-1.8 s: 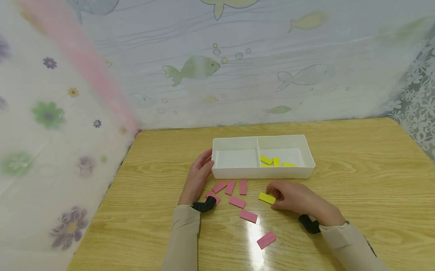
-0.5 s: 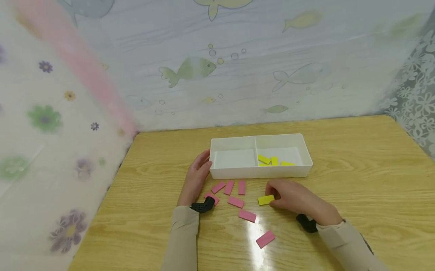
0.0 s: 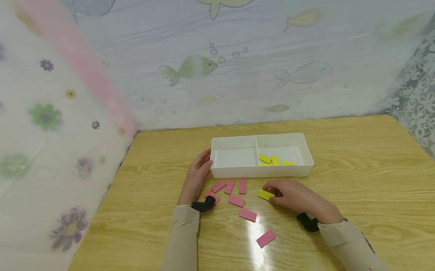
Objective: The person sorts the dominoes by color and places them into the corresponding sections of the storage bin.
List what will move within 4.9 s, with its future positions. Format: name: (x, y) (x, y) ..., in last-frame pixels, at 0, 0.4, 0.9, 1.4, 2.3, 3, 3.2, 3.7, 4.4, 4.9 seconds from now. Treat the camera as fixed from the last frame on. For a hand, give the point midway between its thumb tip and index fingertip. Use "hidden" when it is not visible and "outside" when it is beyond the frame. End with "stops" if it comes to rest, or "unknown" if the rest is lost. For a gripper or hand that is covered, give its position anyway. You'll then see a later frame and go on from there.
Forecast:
yellow domino: (266, 195) (266, 191) (265, 185) (269, 173) (290, 153) (298, 151) (298, 151) (300, 150) (297, 151) (297, 157)
right hand: (265, 196) (265, 189) (266, 186) (270, 176) (290, 158) (298, 156) (297, 156) (298, 155) (295, 155) (295, 157)

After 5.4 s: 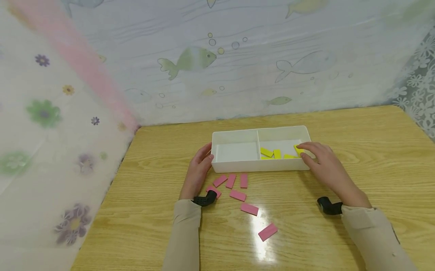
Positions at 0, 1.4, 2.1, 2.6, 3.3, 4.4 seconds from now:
left hand: (210, 149) (210, 149) (210, 149) (210, 151) (209, 146) (238, 162)
right hand: (296, 152) (303, 144) stops

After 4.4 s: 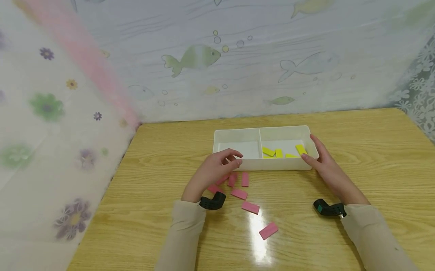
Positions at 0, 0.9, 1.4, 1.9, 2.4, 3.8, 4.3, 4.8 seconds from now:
pink domino: (268, 230) (268, 230) (268, 230) (268, 230) (270, 232) (278, 218) (278, 214) (276, 207)
left hand: (240, 161) (276, 205) (276, 218) (279, 224) (277, 221) (279, 217) (277, 215) (277, 209)

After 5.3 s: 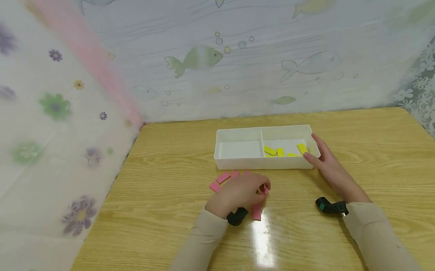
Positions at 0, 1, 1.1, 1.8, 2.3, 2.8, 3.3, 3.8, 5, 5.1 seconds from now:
pink domino: (265, 190) (265, 183) (265, 182) (264, 164) (257, 161) (252, 159) (251, 158) (250, 158) (250, 153) (251, 154)
left hand: (263, 194) (261, 182) (260, 181) (258, 165) (253, 163) (247, 160) (244, 158) (244, 158) (244, 154) (244, 154)

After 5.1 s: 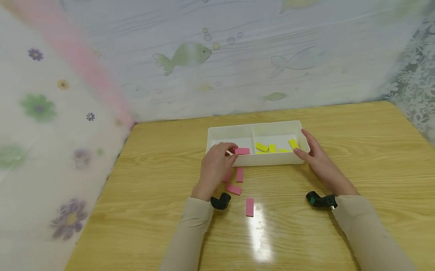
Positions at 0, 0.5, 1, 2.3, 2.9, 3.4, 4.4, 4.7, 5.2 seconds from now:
pink domino: (242, 151) (238, 141) (237, 140) (239, 139) (244, 142) stops
left hand: (235, 152) (232, 143) (230, 141) (235, 139) (239, 142) (238, 139) (248, 144) (252, 152) (250, 160)

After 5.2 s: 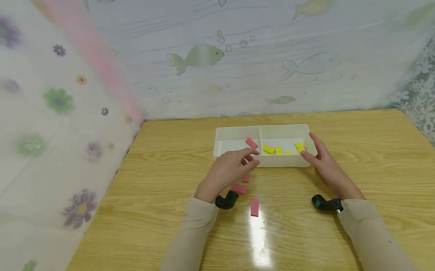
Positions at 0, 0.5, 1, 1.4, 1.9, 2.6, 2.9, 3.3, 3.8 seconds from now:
pink domino: (255, 207) (255, 207) (255, 207) (255, 207) (255, 207) (256, 203) (259, 205) (258, 203) (257, 184)
left hand: (258, 160) (259, 175) (257, 191) (256, 199) (255, 204) (253, 205) (257, 207) (256, 204) (254, 187)

